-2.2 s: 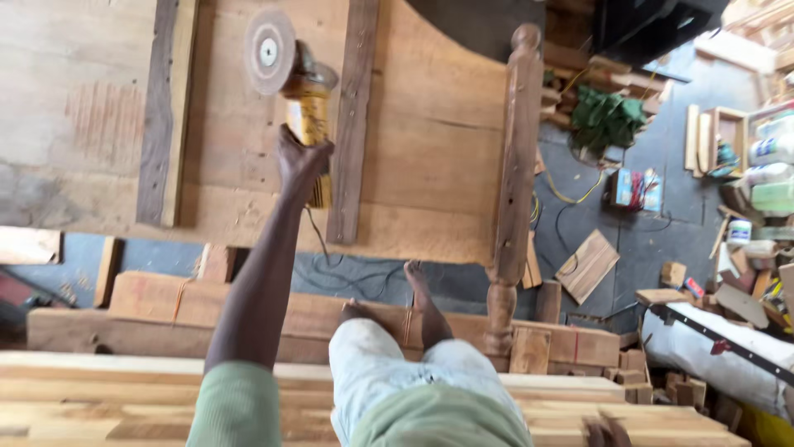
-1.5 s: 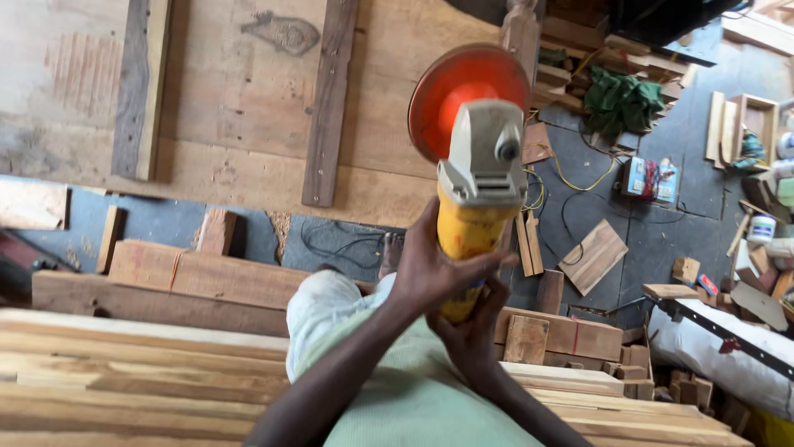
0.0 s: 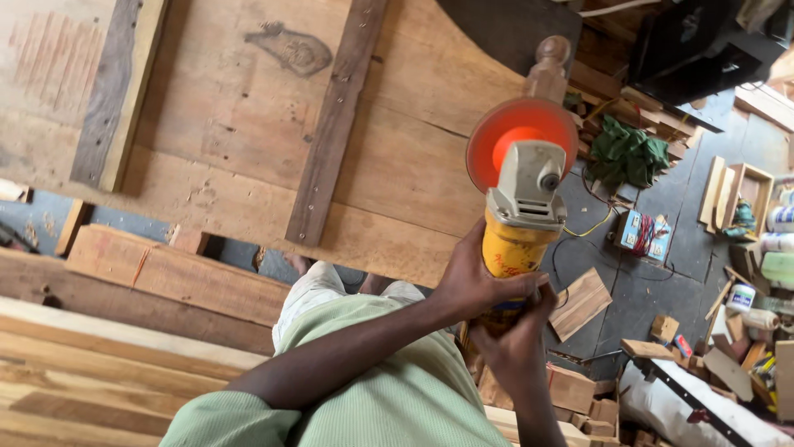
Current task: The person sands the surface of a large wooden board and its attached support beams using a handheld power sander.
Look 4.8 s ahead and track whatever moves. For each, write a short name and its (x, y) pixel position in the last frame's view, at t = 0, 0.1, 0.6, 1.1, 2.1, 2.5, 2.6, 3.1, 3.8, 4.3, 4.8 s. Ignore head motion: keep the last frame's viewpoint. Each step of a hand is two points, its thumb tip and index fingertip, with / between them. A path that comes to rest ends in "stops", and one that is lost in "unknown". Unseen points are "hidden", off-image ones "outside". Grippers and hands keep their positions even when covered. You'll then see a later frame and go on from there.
yellow power sander with orange disc: (521, 219) (507, 222) (412, 237) (400, 237) (426, 197) (397, 223) (399, 214) (449, 157) (417, 183) (446, 146) (461, 147)
left hand: (537, 281)/(517, 223) (526, 273)/(502, 220) (446, 245)/(418, 240) (433, 236)/(411, 235) (456, 200)/(429, 199) (429, 216)/(411, 222) (431, 208)/(413, 212) (481, 161)/(451, 160) (451, 183)/(430, 180) (472, 156)/(452, 152) (473, 167)/(457, 157)
right hand: (468, 321)/(530, 275) (458, 301)/(510, 256) (425, 291)/(444, 251) (428, 282)/(437, 243) (444, 240)/(452, 206) (433, 258)/(434, 217) (434, 249)/(435, 209) (465, 200)/(472, 170) (438, 227)/(448, 190) (439, 193)/(461, 164) (428, 187)/(458, 174)

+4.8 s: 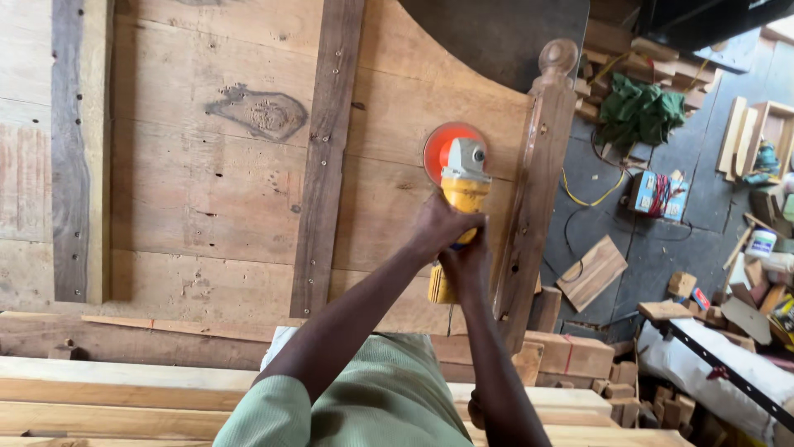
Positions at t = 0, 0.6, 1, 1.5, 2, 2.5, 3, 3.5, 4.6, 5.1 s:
yellow power sander with orange disc: (463, 194) (396, 208) (450, 219) (450, 205) (410, 199) (406, 88) (442, 138) (410, 126) (401, 65) (410, 131)
left hand: (478, 220)/(460, 204) (426, 225)/(412, 216) (472, 242)/(454, 221) (467, 233)/(457, 218) (438, 219)/(421, 203) (430, 113)/(416, 113) (459, 160)/(433, 144) (437, 144)/(417, 137) (429, 89)/(417, 89) (440, 143)/(426, 139)
right hand: (431, 243)/(462, 221) (382, 259)/(416, 232) (424, 262)/(456, 244) (417, 248)/(451, 232) (391, 248)/(424, 224) (386, 146)/(420, 120) (411, 183)/(445, 166) (390, 178)/(422, 157) (376, 124)/(414, 103) (393, 183)/(429, 157)

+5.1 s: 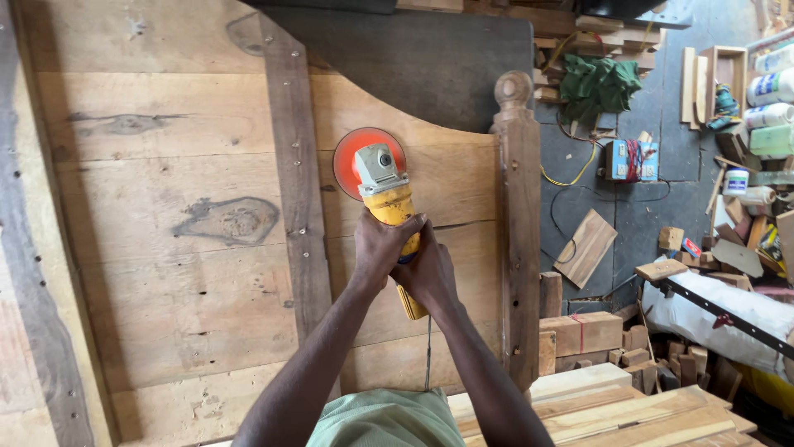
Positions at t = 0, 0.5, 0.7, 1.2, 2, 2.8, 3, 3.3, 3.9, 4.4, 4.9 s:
yellow power sander with orange disc: (388, 205) (370, 123) (367, 99) (407, 191) (447, 185) (400, 184) (403, 226) (451, 191) (473, 237) (478, 186) (471, 240)
left hand: (421, 216)/(406, 210) (402, 133)/(390, 137) (400, 112)/(386, 117) (437, 207)/(414, 197) (472, 203)/(460, 196) (431, 206)/(420, 199) (439, 239)/(424, 230) (482, 211)/(468, 203) (500, 260)/(482, 242) (508, 208)/(495, 198) (498, 267)/(486, 255)
right hand: (383, 260)/(412, 222) (371, 183)/(394, 143) (368, 161)/(390, 121) (399, 248)/(425, 212) (423, 230)/(455, 208) (388, 242)/(422, 211) (395, 277)/(427, 242) (433, 243)/(465, 213) (450, 281)/(481, 257) (452, 231)/(489, 208) (446, 285)/(479, 266)

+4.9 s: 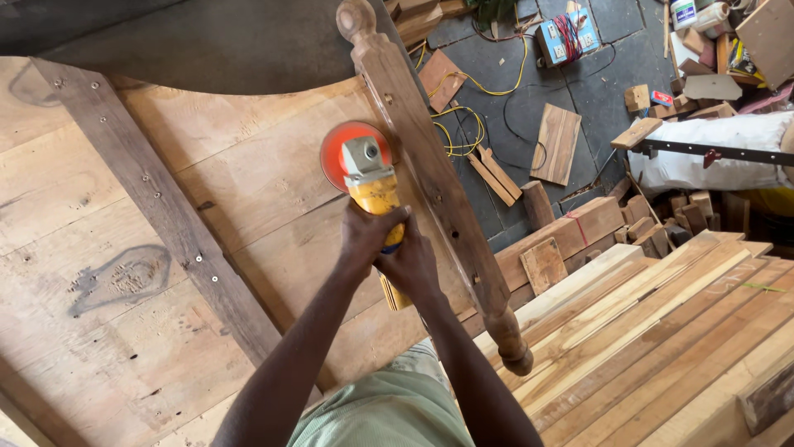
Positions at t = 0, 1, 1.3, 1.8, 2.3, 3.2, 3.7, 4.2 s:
yellow power sander with orange disc: (373, 195) (314, 258) (380, 220) (329, 242) (323, 218) (312, 150) (291, 241) (317, 162)
left hand: (406, 210)/(395, 203) (353, 264)/(341, 257) (416, 230)/(401, 221) (363, 255)/(351, 249) (350, 229)/(331, 222) (341, 164)/(330, 160) (324, 244)/(305, 238) (342, 179)/(326, 171)
right hand: (368, 249)/(398, 216) (327, 309)/(353, 265) (377, 269)/(405, 234) (336, 300)/(361, 258) (325, 276)/(349, 236) (311, 210)/(337, 169) (303, 295)/(327, 250) (317, 224)/(343, 185)

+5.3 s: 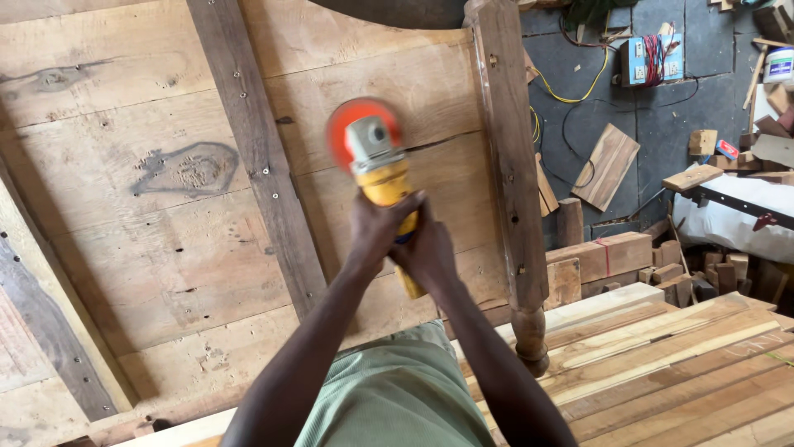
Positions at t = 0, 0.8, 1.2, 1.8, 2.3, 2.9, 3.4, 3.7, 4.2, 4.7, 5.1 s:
yellow power sander with orange disc: (382, 181) (452, 197) (354, 218) (474, 193) (414, 242) (467, 295) (427, 305) (395, 319) (465, 305) (401, 315) (473, 287)
left hand: (419, 197)/(405, 190) (479, 217)/(464, 205) (391, 234)/(376, 225) (506, 215)/(492, 206) (452, 256)/(434, 246) (505, 320)/(484, 304) (464, 326)/(447, 316) (436, 335)/(424, 328) (496, 334)/(471, 310) (444, 330)/(430, 322) (508, 313)/(483, 293)
right hand: (381, 242)/(413, 202) (434, 247)/(463, 216) (358, 276)/(390, 234) (457, 244)/(489, 209) (416, 294)/(441, 256) (464, 347)/(489, 315) (428, 356)/(452, 321) (406, 367)/(429, 330) (453, 357)/(480, 328) (412, 361)/(435, 324) (464, 337)/(489, 306)

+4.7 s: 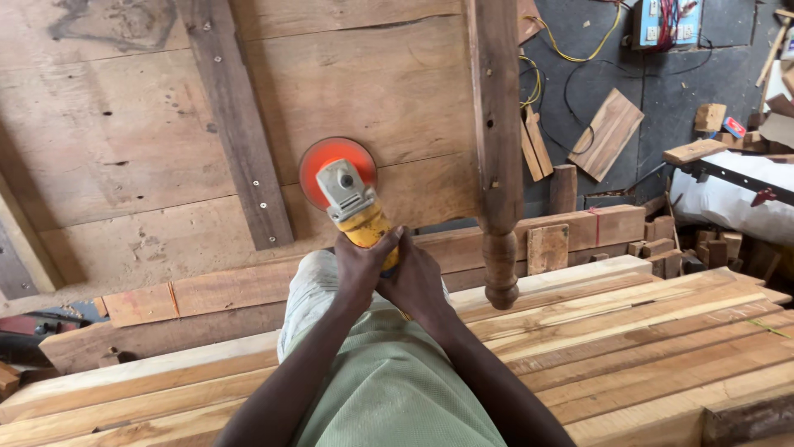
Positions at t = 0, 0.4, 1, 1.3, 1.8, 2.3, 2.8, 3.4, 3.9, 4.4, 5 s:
yellow power sander with orange disc: (359, 219) (440, 197) (341, 203) (417, 194) (385, 183) (426, 198) (383, 167) (429, 151) (368, 172) (380, 162) (384, 161)
left hand: (401, 232)/(388, 227) (474, 221)/(451, 204) (385, 216)/(371, 211) (452, 215)/(432, 204) (423, 201)/(408, 193) (462, 218)/(445, 208) (423, 182)/(409, 177) (461, 171)/(435, 158) (411, 175)/(398, 174) (419, 157)/(410, 160) (424, 148)/(410, 152)
right hand: (368, 272)/(398, 238) (427, 250)/(458, 223) (357, 261)/(383, 224) (408, 251)/(438, 221) (386, 246)/(413, 209) (421, 249)/(450, 221) (389, 230)/(411, 193) (418, 212)/(447, 176) (392, 229)/(410, 186) (420, 209)/(425, 165) (432, 203)/(426, 153)

